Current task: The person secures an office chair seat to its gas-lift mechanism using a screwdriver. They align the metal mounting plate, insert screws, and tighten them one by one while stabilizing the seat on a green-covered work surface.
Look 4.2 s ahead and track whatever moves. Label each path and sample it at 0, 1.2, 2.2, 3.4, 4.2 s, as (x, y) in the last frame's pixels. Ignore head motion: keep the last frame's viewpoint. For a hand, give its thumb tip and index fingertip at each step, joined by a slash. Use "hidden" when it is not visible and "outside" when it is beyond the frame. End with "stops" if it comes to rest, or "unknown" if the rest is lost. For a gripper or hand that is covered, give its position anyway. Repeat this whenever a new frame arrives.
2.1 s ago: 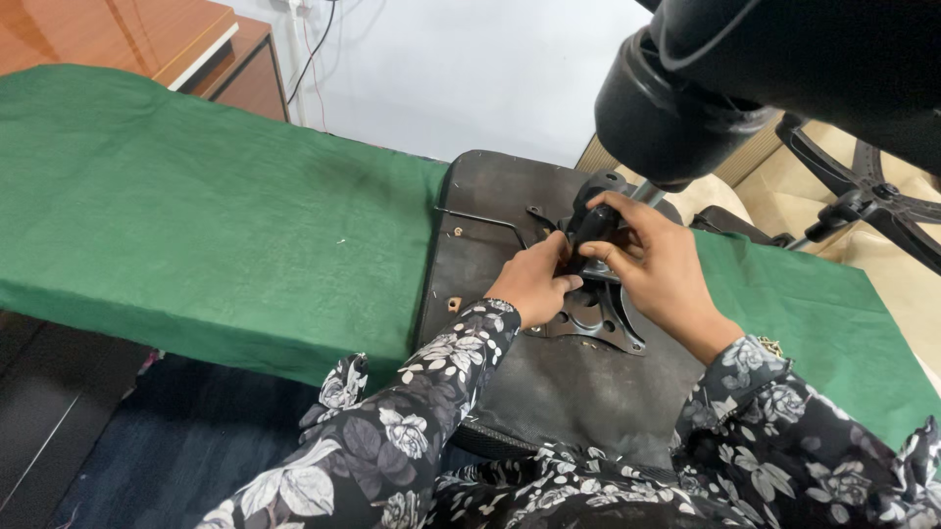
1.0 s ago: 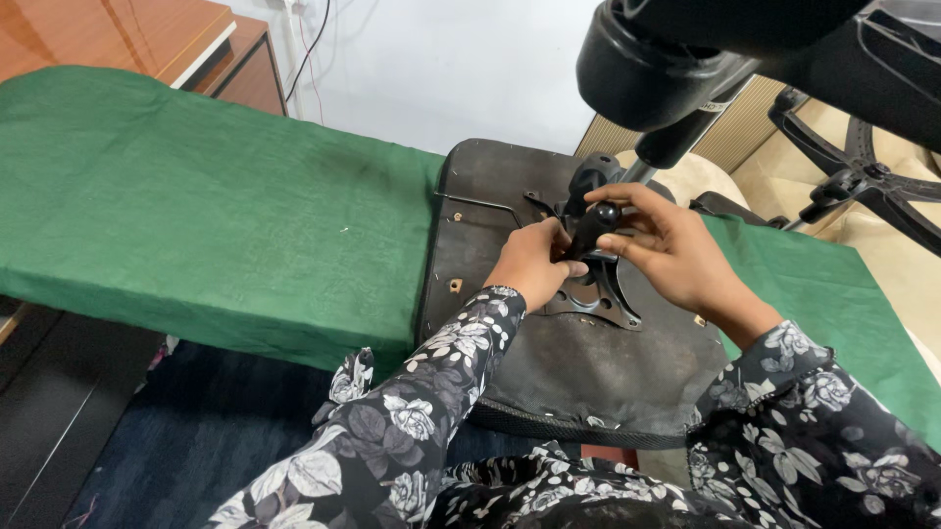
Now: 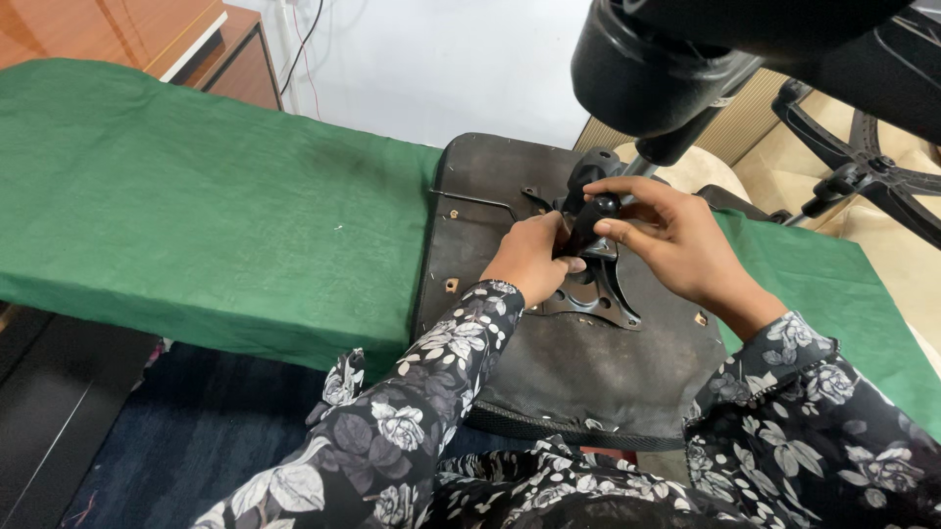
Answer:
black-handled screwdriver: (587, 223) (589, 220) (610, 227) (714, 374) (676, 341)
left hand: (582, 266)/(562, 244) (580, 262)/(562, 245) (584, 264)/(580, 239) (527, 383)/(519, 332) (568, 369)/(548, 322)
right hand: (603, 230)/(591, 192) (605, 221)/(593, 186) (617, 218)/(634, 195) (779, 400)/(765, 399) (688, 364)/(682, 345)

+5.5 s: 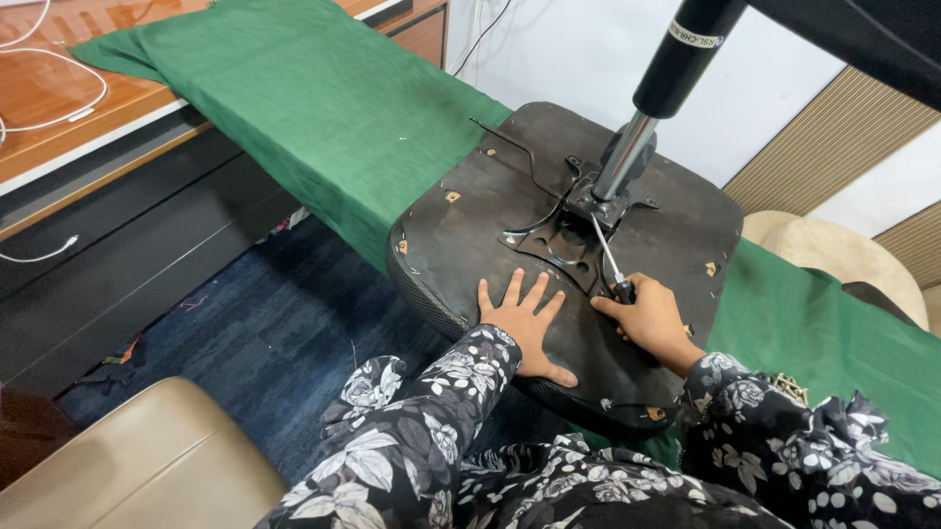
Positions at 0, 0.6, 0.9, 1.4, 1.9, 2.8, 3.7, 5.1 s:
black-handled screwdriver: (620, 281) (613, 271) (615, 269) (610, 267) (609, 267) (612, 266) (601, 265) (706, 168)
left hand: (571, 388)/(559, 292) (575, 385)/(555, 290) (577, 386)/(557, 290) (577, 387)/(558, 291) (577, 387)/(557, 290) (499, 384)/(551, 300) (436, 334)/(461, 260) (460, 269)/(463, 221)
right hand: (595, 301)/(617, 300) (583, 293)/(614, 300) (585, 292)/(613, 301) (586, 293)/(610, 298) (586, 293)/(612, 300) (585, 287)/(618, 289) (578, 276)/(612, 282) (731, 144)/(689, 199)

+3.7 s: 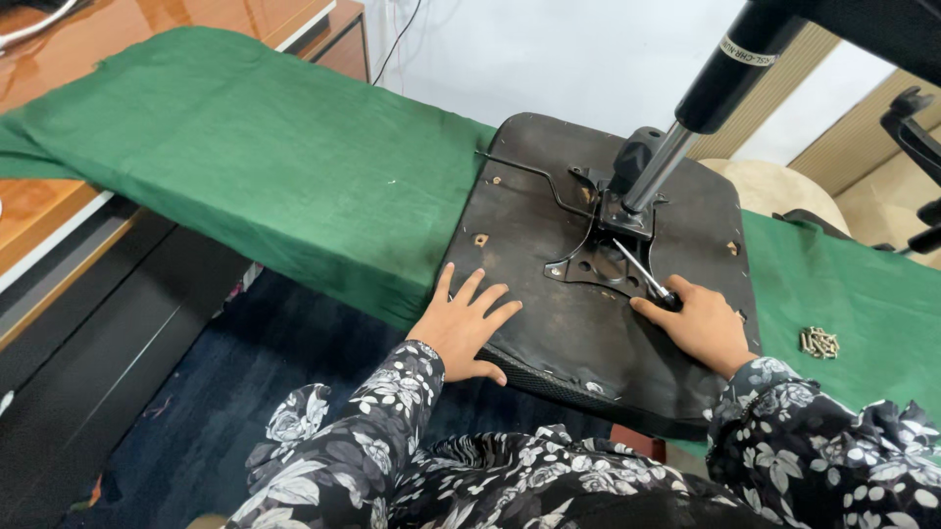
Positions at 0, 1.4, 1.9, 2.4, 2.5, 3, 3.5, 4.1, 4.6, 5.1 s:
black-handled screwdriver: (657, 289) (845, 218) (846, 230) (716, 227) (709, 222) (675, 212) (674, 211) (717, 220) (734, 213) (719, 213)
left hand: (503, 384)/(518, 301) (521, 312)/(511, 257) (514, 314)/(506, 264) (511, 323)/(507, 270) stops
right hand: (637, 303)/(668, 304) (895, 201)/(811, 244) (887, 215)/(813, 252) (742, 206)/(692, 244) (734, 200)/(685, 239) (698, 194)/(652, 226) (702, 187)/(653, 225) (759, 197)/(694, 228) (781, 192)/(712, 222) (760, 191)/(697, 221)

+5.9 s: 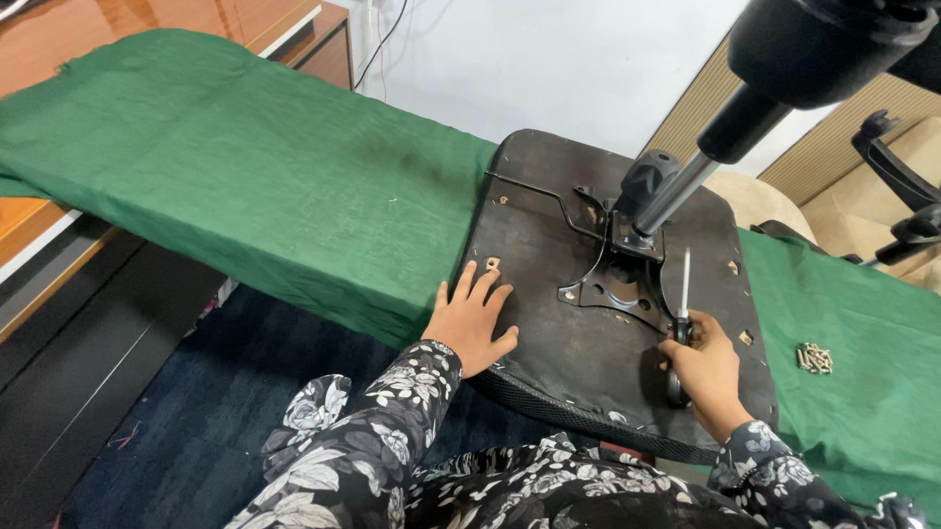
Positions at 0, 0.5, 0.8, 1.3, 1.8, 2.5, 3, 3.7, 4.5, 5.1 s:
black-handled screwdriver: (682, 323) (678, 320) (677, 322) (677, 322) (686, 328) (831, 399) (804, 389) (838, 393) (832, 388) (796, 343)
left hand: (512, 333)/(505, 286) (529, 317)/(515, 283) (589, 353)/(585, 302) (623, 361)/(605, 301) (634, 358)/(625, 315) stops
right hand: (663, 342)/(678, 313) (671, 353)/(695, 325) (669, 354)/(692, 327) (674, 358)/(686, 327) (690, 360)/(684, 329) (811, 390)/(799, 376) (798, 392)/(790, 346) (824, 383)/(825, 362) (807, 376)/(804, 359) (749, 325)/(745, 318)

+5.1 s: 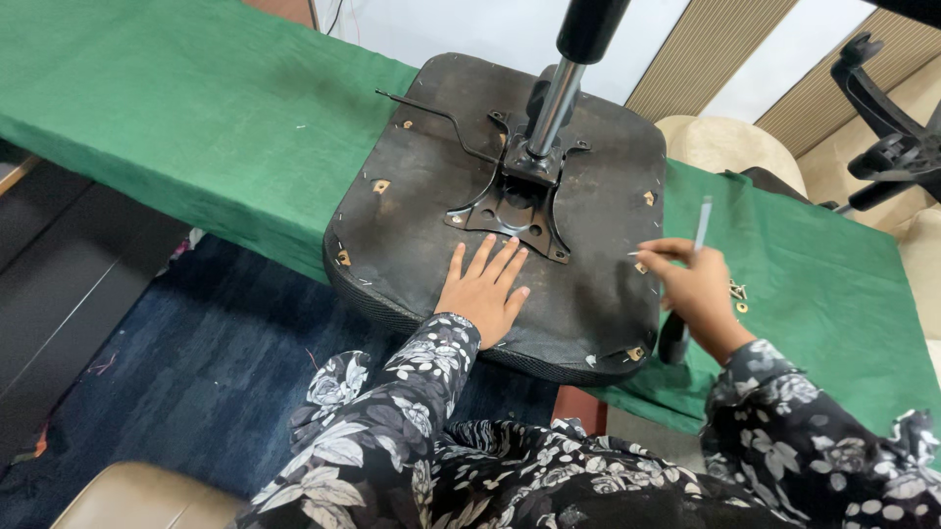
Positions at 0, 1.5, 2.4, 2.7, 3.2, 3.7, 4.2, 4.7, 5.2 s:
black-handled screwdriver: (688, 276) (759, 339) (754, 304) (653, 266) (616, 247) (608, 241) (606, 242) (600, 244) (597, 245)
metal screw: (634, 254) (725, 311) (729, 271) (594, 242) (568, 241) (562, 245) (563, 248) hidden hidden
left hand: (524, 291)/(522, 248) (523, 297)/(522, 253) (526, 298)/(524, 253) (553, 275)/(549, 241) (567, 272)/(566, 240) (564, 253)/(560, 245) (553, 274)/(556, 234) (552, 283)/(559, 235) (551, 283)/(556, 240)
right hand: (644, 258)/(645, 252) (729, 319)/(729, 313) (722, 275)/(729, 277) (613, 249)/(607, 242) (578, 244)/(578, 238) (572, 251)/(571, 244) (572, 251)/(577, 250) stops

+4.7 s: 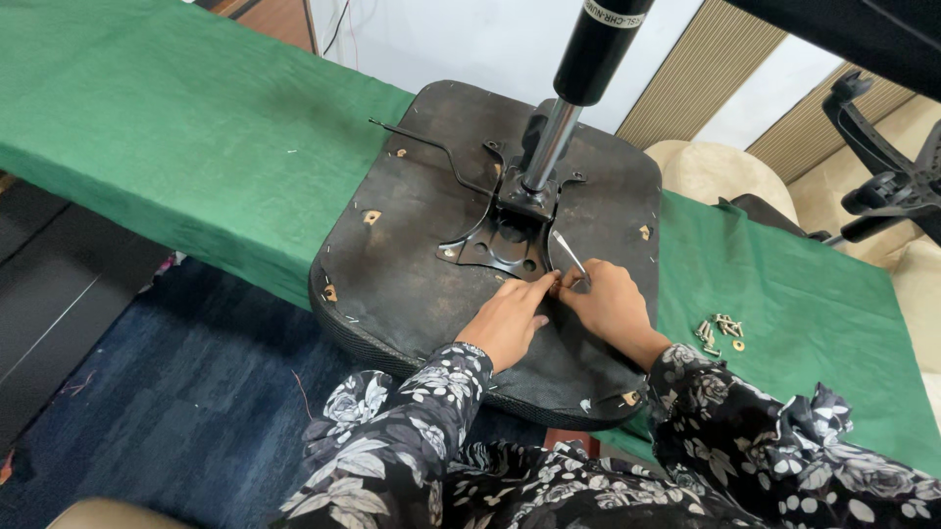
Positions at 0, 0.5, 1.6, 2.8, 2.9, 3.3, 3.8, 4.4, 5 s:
black-handled screwdriver: (591, 282) (588, 282) (583, 285) (576, 289) (579, 288) (582, 283) (571, 287) (585, 280) (575, 287)
right hand: (558, 292)/(568, 291) (559, 293)/(566, 289) (558, 294)/(564, 285) (554, 286)/(563, 286) (556, 286)/(562, 286) (554, 295)/(561, 287) (554, 291)/(559, 288) (555, 289)/(556, 276) (556, 286)/(572, 288)

